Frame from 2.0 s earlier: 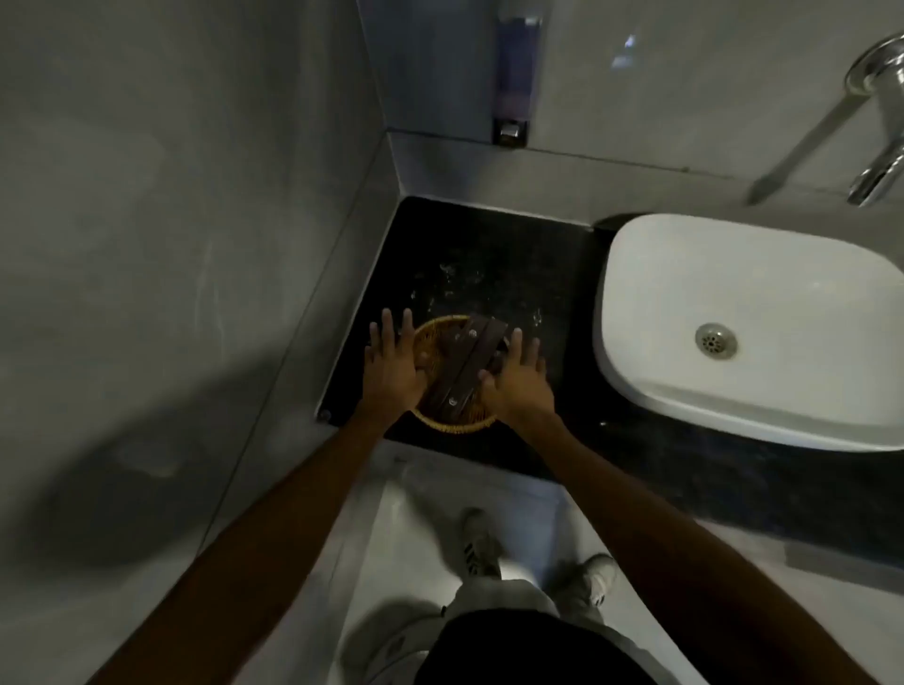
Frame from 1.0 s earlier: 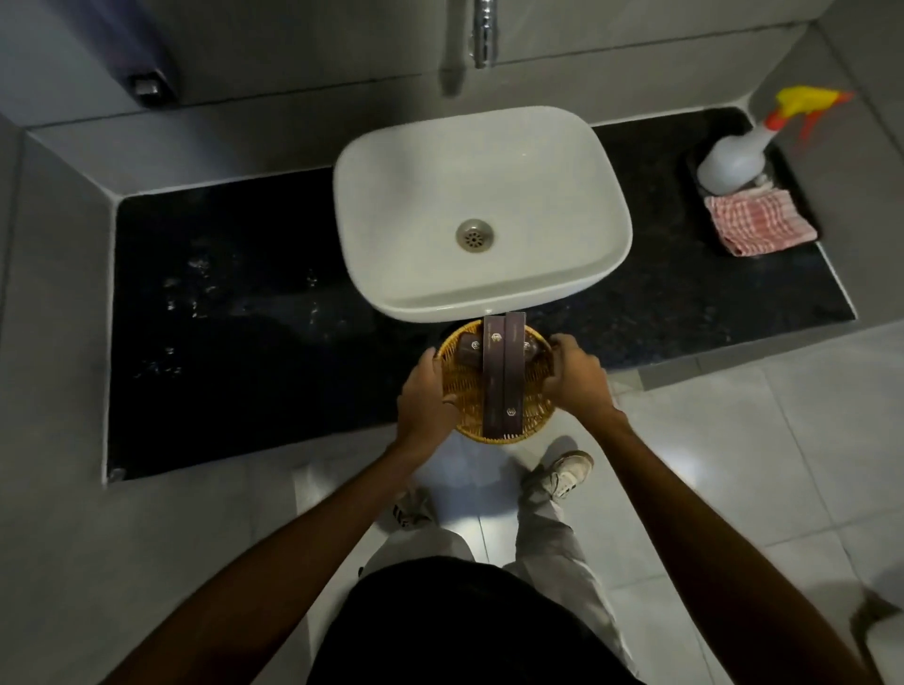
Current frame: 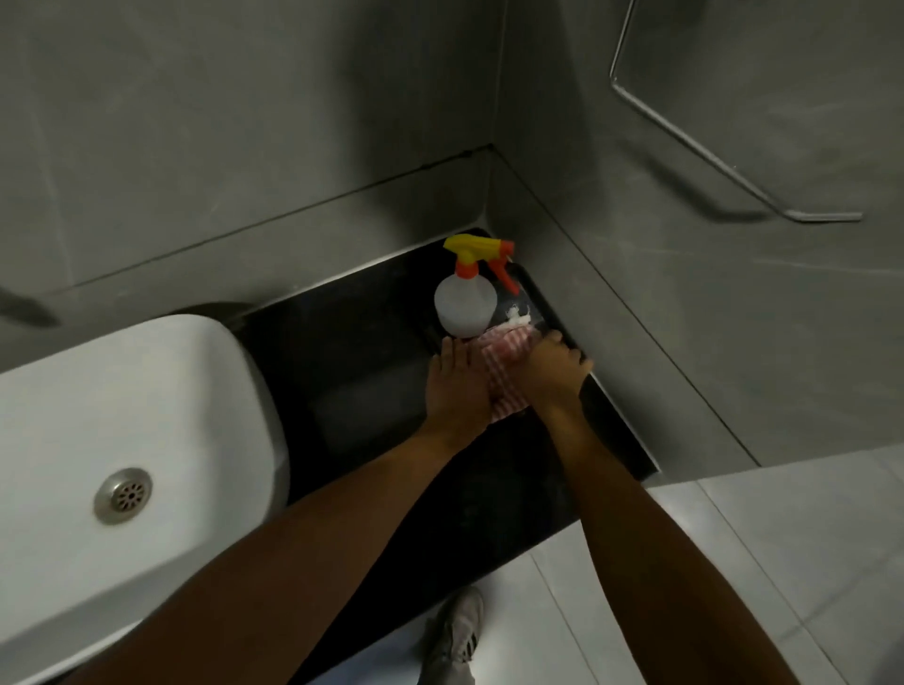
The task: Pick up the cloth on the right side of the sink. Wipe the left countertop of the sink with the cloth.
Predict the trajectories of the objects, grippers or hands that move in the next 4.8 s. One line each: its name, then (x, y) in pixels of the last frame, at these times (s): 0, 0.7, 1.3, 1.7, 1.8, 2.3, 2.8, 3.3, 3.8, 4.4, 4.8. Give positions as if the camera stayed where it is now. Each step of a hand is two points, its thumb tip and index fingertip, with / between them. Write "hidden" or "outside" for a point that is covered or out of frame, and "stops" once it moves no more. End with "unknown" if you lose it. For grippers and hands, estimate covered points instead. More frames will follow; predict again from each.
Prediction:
red and white checkered cloth: (506, 367) (25, 508) outside outside outside outside outside outside outside outside outside
left hand: (498, 397)/(469, 340) outside outside outside outside outside outside outside outside outside outside
right hand: (521, 351)/(547, 346) outside/(22, 455) outside outside outside outside outside outside outside outside outside

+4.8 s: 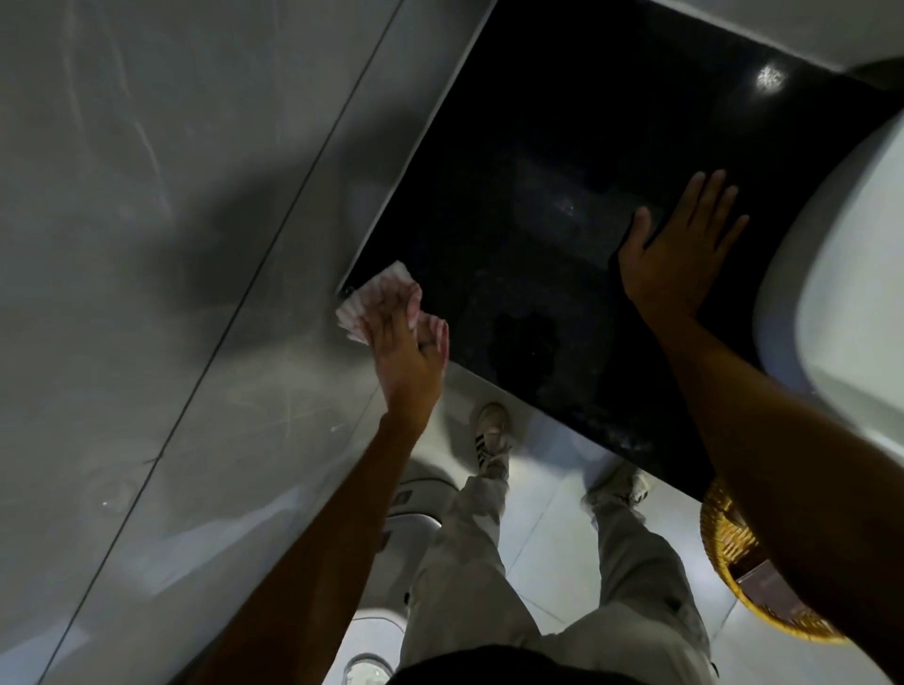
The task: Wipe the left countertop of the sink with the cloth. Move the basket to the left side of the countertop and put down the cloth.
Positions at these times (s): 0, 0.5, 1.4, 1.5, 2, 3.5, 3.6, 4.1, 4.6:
red and white checkered cloth: (391, 311) (556, 392) (487, 268) (493, 223) (571, 221) (531, 402) (556, 348) (589, 167) (617, 169)
left hand: (437, 319)/(409, 291) (577, 405)/(603, 380) (550, 283)/(472, 246) (542, 236)/(493, 182) (571, 254)/(599, 209) (500, 351)/(519, 378) (513, 282)/(570, 323) (578, 151)/(585, 151) (629, 309)/(630, 242)
right hand: (647, 214)/(711, 179) (650, 215)/(710, 181) (651, 212)/(708, 183) (653, 213)/(708, 184) (677, 205)/(709, 189) (649, 296)/(615, 299) (642, 315)/(591, 326) (635, 198)/(624, 179) (703, 355)/(734, 305)

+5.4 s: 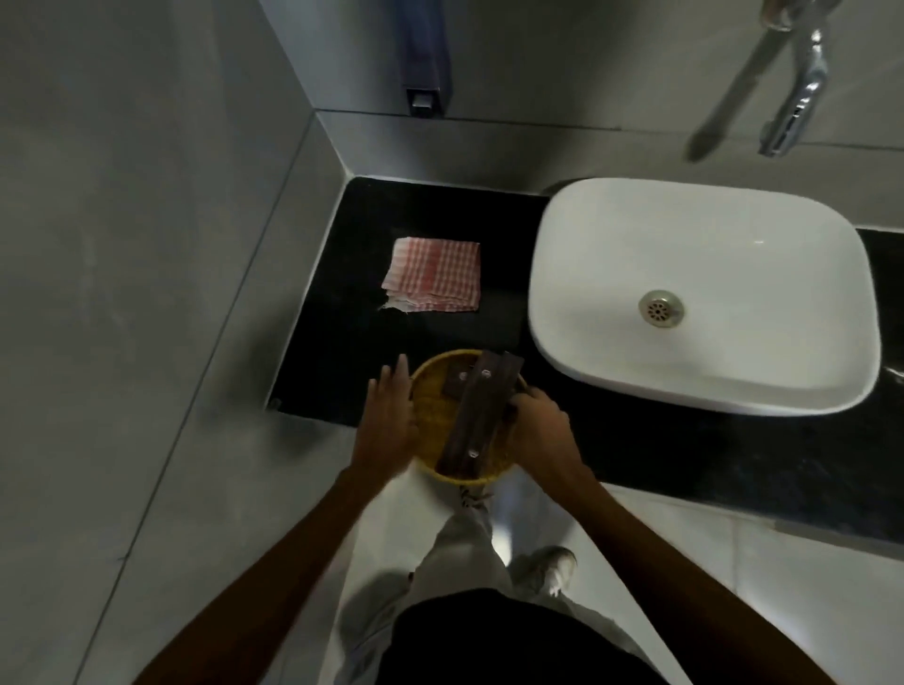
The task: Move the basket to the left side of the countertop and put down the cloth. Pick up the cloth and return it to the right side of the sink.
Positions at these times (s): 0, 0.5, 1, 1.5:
round wicker basket with brown boxes: (466, 417) (405, 373) stops
red and white checkered cloth: (432, 275) (432, 275) (436, 261) (801, 303)
left hand: (427, 406)/(403, 366) (376, 308)/(351, 282) (415, 260)/(414, 250) (788, 286)/(790, 263)
right hand: (498, 419)/(496, 410) (452, 292)/(453, 298) (448, 242)/(468, 241) (896, 296)/outside

